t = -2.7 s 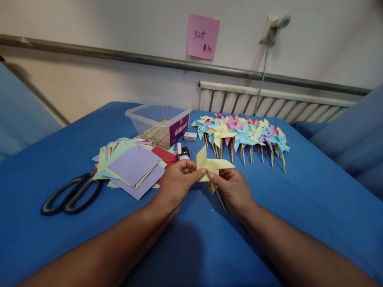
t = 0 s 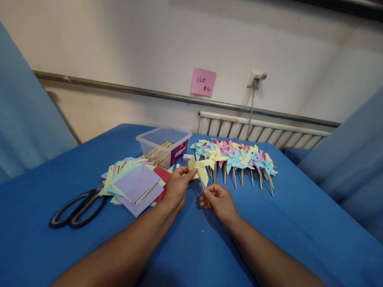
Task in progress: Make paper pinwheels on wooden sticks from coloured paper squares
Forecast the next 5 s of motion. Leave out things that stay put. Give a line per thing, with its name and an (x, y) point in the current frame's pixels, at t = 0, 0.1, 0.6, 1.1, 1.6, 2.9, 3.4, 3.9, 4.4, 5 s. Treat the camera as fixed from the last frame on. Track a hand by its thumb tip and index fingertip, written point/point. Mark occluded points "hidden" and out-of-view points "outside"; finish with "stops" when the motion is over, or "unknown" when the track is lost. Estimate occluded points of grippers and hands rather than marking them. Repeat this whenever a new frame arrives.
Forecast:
yellow paper pinwheel on a wooden stick: (200, 168) (201, 169) (203, 170) (204, 169) (212, 167) (212, 183) stops
left hand: (198, 169)/(194, 171) (200, 170)/(196, 173) (203, 173)/(198, 174) (203, 173)/(200, 171) (196, 169)/(196, 169) (214, 182)/(212, 181) (210, 180)/(209, 181) (212, 182)/(211, 183) (213, 183)/(211, 185) (209, 181)/(204, 187)
right hand: (202, 188)/(204, 194) (200, 189)/(203, 196) (200, 190)/(201, 198) (201, 190)/(204, 194) (209, 184)/(207, 187) (216, 182)/(216, 186) (220, 179)/(218, 184) (217, 181)/(218, 185) (218, 181)/(220, 188) (214, 183)/(217, 187)

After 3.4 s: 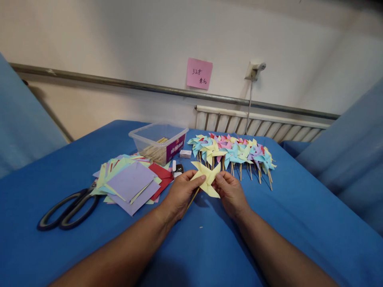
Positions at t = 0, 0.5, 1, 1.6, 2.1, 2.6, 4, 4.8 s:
left hand: (207, 177)/(206, 177) (209, 178)/(207, 179) (210, 179)/(208, 181) (206, 177)/(201, 184) (207, 178)/(202, 185) (212, 181)/(208, 183) (205, 178)/(204, 175) (206, 177)/(204, 173)
right hand: (217, 175)/(215, 180) (214, 177)/(215, 181) (215, 177)/(218, 184) (211, 179)/(214, 183) (209, 180)/(211, 190) (214, 181)/(210, 171) (206, 187)/(210, 172) (203, 190)/(211, 174)

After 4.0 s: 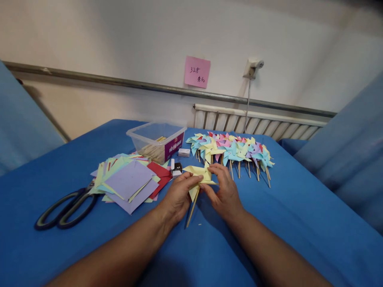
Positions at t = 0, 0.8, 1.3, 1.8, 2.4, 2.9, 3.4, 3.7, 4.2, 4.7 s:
right hand: (203, 185)/(208, 170) (201, 188)/(209, 172) (202, 188)/(211, 178) (204, 184)/(210, 178) (205, 185)/(210, 179) (205, 186)/(205, 180) (205, 184)/(205, 183) (205, 183)/(212, 175) (204, 184)/(212, 171) (201, 186)/(210, 169)

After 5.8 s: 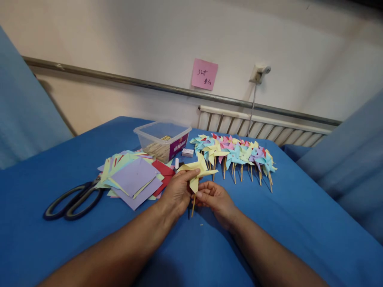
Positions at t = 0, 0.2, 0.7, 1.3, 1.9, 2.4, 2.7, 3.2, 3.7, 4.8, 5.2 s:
yellow paper pinwheel on a wooden stick: (199, 171) (199, 171) (206, 163) (205, 165) (203, 167) (206, 172) (210, 175) stops
left hand: (201, 170)/(197, 172) (201, 169)/(198, 171) (202, 168)/(203, 169) (203, 168)/(202, 171) (205, 170)/(203, 170) (210, 175)/(205, 170) (214, 179)/(210, 177) (212, 176)/(208, 177) (214, 183)/(209, 175) stops
right hand: (195, 195)/(197, 191) (195, 195)/(199, 191) (206, 186)/(206, 186) (203, 188)/(205, 187) (201, 189)/(202, 189) (215, 178)/(216, 179) (214, 178)/(214, 181) (215, 179)/(214, 181) (220, 177)/(215, 183) (214, 181)/(213, 182) (214, 180)/(214, 183)

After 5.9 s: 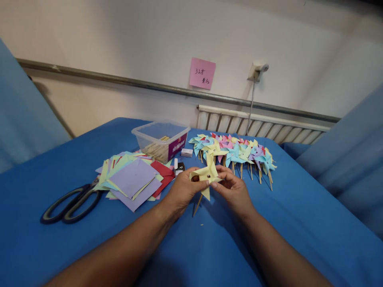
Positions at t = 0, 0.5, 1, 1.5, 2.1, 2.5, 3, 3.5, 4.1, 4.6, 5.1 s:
right hand: (213, 184)/(215, 181) (214, 181)/(217, 179) (213, 182)/(213, 182) (213, 182)/(217, 178) (213, 184)/(218, 178) (211, 184)/(213, 182) (214, 184)/(217, 178) (214, 181)/(219, 171) (229, 170)/(223, 167) (220, 176)/(217, 175) (218, 177)/(216, 177)

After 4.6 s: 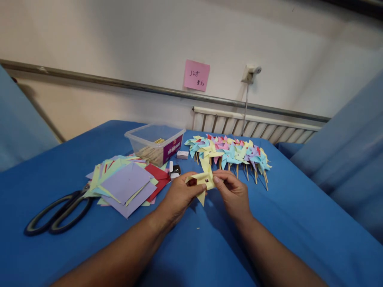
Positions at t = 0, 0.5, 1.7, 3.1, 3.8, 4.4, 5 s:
yellow paper pinwheel on a wooden stick: (206, 180) (207, 181) (198, 171) (197, 168) (202, 165) (193, 170) (192, 170)
left hand: (208, 184)/(205, 179) (209, 186)/(206, 182) (200, 175)/(198, 174) (193, 168)/(194, 170) (190, 165)/(188, 167) (194, 169)/(193, 170) (193, 168)/(191, 170)
right hand: (216, 179)/(213, 178) (214, 180)/(212, 180) (187, 202)/(192, 204) (193, 197)/(198, 202) (196, 192)/(200, 199) (192, 201)/(196, 206) (192, 199)/(196, 204)

